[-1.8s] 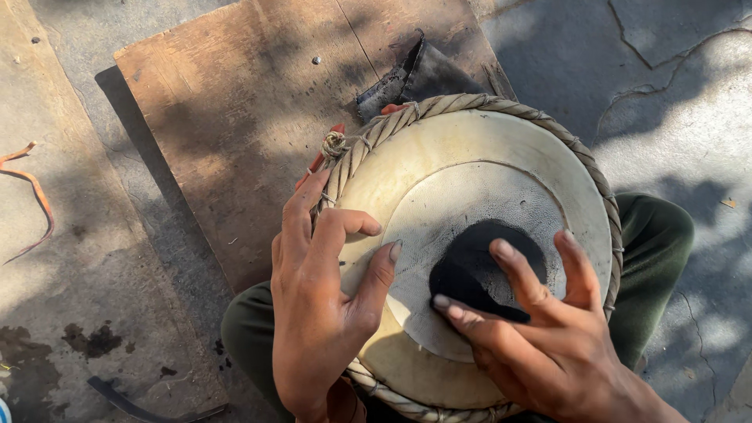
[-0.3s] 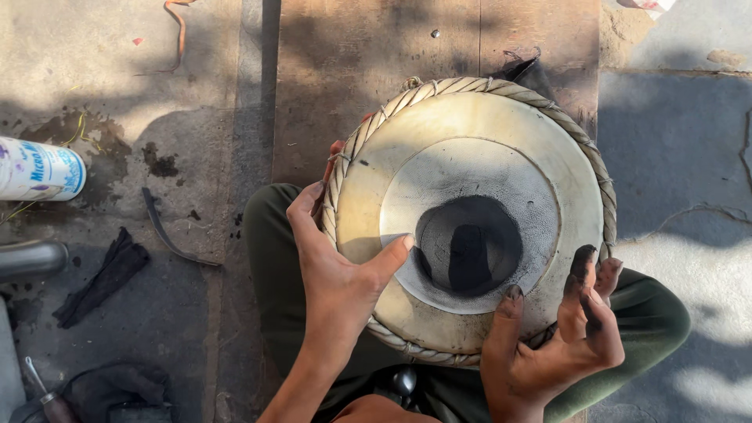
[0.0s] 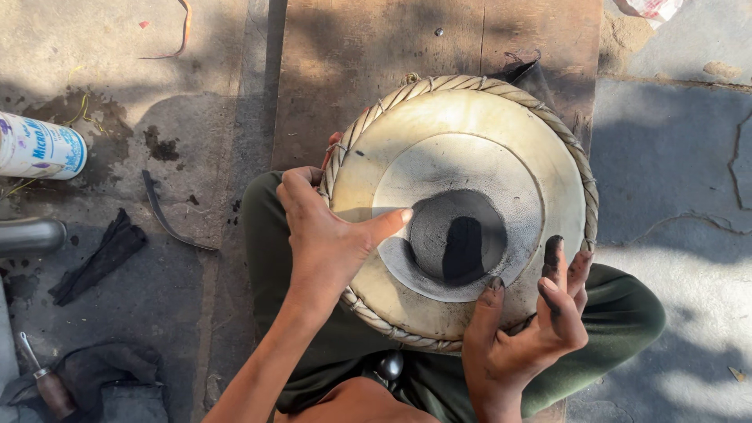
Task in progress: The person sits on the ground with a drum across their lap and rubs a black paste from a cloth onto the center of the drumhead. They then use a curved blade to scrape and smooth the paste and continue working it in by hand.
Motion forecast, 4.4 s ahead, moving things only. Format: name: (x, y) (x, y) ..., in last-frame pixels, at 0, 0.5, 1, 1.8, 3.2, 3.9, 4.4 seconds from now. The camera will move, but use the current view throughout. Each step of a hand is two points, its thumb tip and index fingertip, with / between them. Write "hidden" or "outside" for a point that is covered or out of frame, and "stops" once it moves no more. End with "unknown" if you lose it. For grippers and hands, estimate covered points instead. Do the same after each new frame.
left hand: (407, 213)/(322, 176) (421, 185)/(332, 135) (448, 138)/(440, 61) (423, 170)/(439, 85) (423, 188)/(432, 128) (420, 188)/(412, 151) (417, 188)/(405, 161)
right hand: (498, 283)/(548, 292) (497, 283)/(542, 292) (468, 315)/(465, 290) (456, 330)/(450, 304) (479, 313)/(470, 280) (501, 338)/(505, 306) (487, 312)/(492, 288)

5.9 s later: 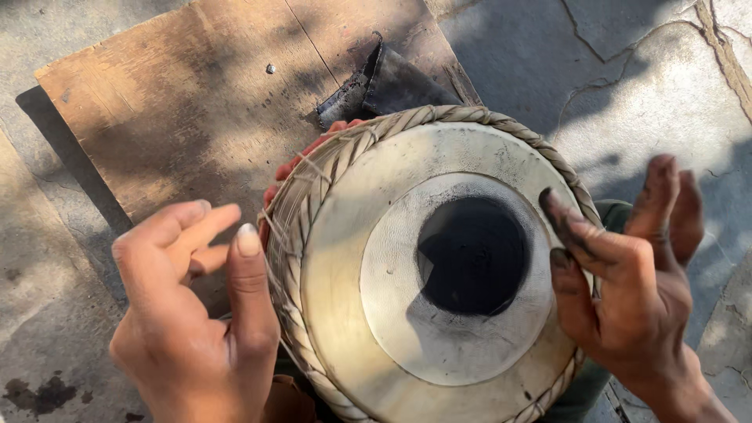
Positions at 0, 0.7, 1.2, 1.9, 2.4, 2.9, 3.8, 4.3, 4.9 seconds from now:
tabla drum with braided rim: (441, 270) (451, 263) (452, 268) (451, 271) (449, 275) (449, 274) (450, 274) (439, 266) (453, 260)
left hand: (286, 224)/(229, 192) (383, 246)/(341, 181) (384, 254)/(353, 203) (378, 249)/(351, 214) (378, 250)/(353, 221) (379, 252)/(353, 234) (369, 252)/(343, 239) (290, 220)/(228, 204) (361, 225)/(346, 187)
right hand: (555, 263)/(570, 233) (500, 312)/(467, 300) (497, 328)/(479, 316) (485, 317)/(467, 299) (496, 332)/(474, 318) (518, 318)/(504, 295) (490, 288)/(470, 263) (531, 262)/(523, 233) (484, 291)/(454, 269)

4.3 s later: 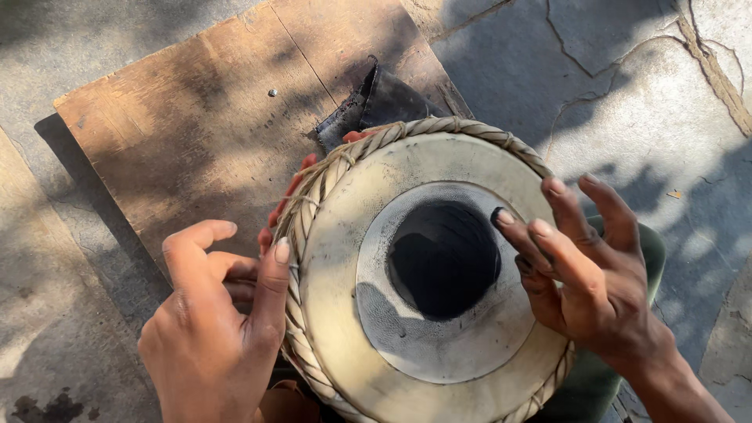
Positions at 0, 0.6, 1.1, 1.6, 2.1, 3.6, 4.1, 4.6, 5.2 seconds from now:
left hand: (291, 234)/(232, 221) (358, 237)/(344, 202) (365, 241)/(352, 227) (360, 247)/(346, 236) (346, 241)/(323, 232) (381, 250)/(358, 231) (376, 250)/(355, 234) (378, 255)/(351, 229) (384, 263)/(358, 242)
right hand: (524, 270)/(514, 242) (480, 300)/(449, 279) (471, 323)/(447, 313) (474, 331)/(455, 313) (513, 312)/(546, 263) (489, 348)/(464, 327) (495, 339)/(478, 324) (509, 314)/(496, 292) (495, 317)/(493, 299)

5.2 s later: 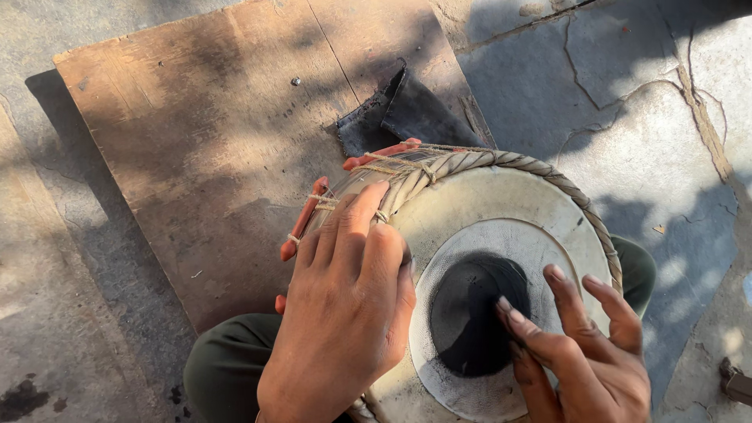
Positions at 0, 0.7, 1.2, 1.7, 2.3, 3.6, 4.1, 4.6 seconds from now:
left hand: (412, 271)/(393, 248) (408, 266)/(387, 241) (405, 260)/(385, 235) (405, 264)/(389, 236) (328, 238)/(302, 231) (409, 276)/(397, 253) (395, 280)/(394, 241) (376, 276)/(370, 239)
right hand: (508, 334)/(510, 316) (506, 347)/(513, 331) (481, 332)/(473, 315) (487, 367)/(476, 361) (576, 310)/(634, 274) (498, 388)/(479, 372) (509, 372)/(519, 359) (509, 365)/(509, 338)

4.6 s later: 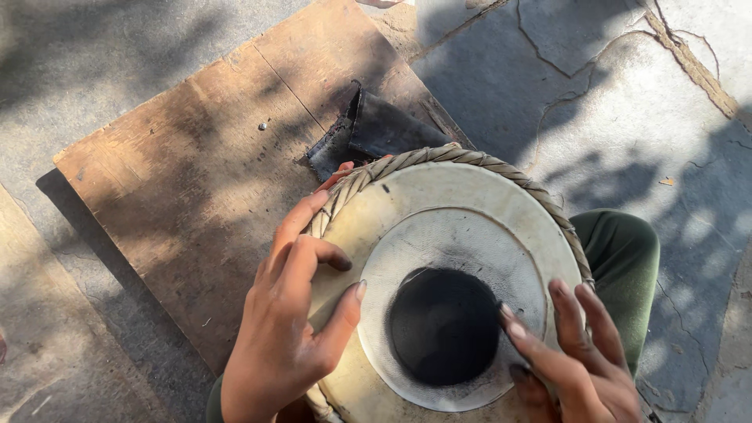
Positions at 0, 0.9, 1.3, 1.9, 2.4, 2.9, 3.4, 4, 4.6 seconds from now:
tabla drum with braided rim: (449, 294) (395, 348) (440, 253) (459, 242) (464, 254) (466, 295) stops
curved metal blade: hidden hidden outside outside outside (521, 397) outside outside outside
left hand: (355, 293)/(338, 260) (264, 346)/(226, 309) (271, 251)/(235, 214) outside outside outside/(400, 417) outside outside outside
right hand: (513, 355)/(503, 328) outside/(567, 394) (521, 249)/(599, 190) (547, 245)/(624, 195) (550, 247)/(661, 211) (561, 403)/(494, 301) (633, 409)/(581, 327) outside/(617, 295) outside/(598, 419)

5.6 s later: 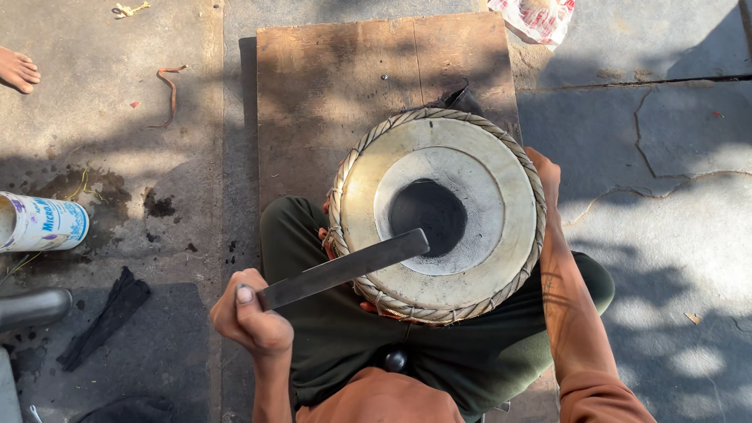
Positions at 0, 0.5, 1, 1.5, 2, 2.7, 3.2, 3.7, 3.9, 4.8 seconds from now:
tabla drum with braided rim: (437, 216) (449, 215) (456, 211) (455, 206) (439, 216) stops
curved metal blade: (338, 271) (381, 238) (400, 233) (424, 223) (435, 228) (434, 168) (419, 191) (412, 253) (415, 276) (479, 166)
left hand: (245, 286)/(261, 303) (285, 261)/(299, 283) (309, 257)/(312, 285) (334, 247)/(341, 274) (348, 245)/(354, 275) (379, 210)/(392, 169) (371, 249)/(386, 203) (345, 315)/(369, 268) (343, 328)/(370, 284) (388, 253)/(394, 231)
right hand: (512, 161)/(513, 159) (525, 161)/(531, 160) (533, 160)/(533, 151) (538, 143)/(542, 142) (547, 207)/(555, 182) (486, 193)/(485, 174) (492, 224)/(465, 194) (492, 281)/(453, 255) (497, 285)/(452, 263) (554, 240)/(555, 213)

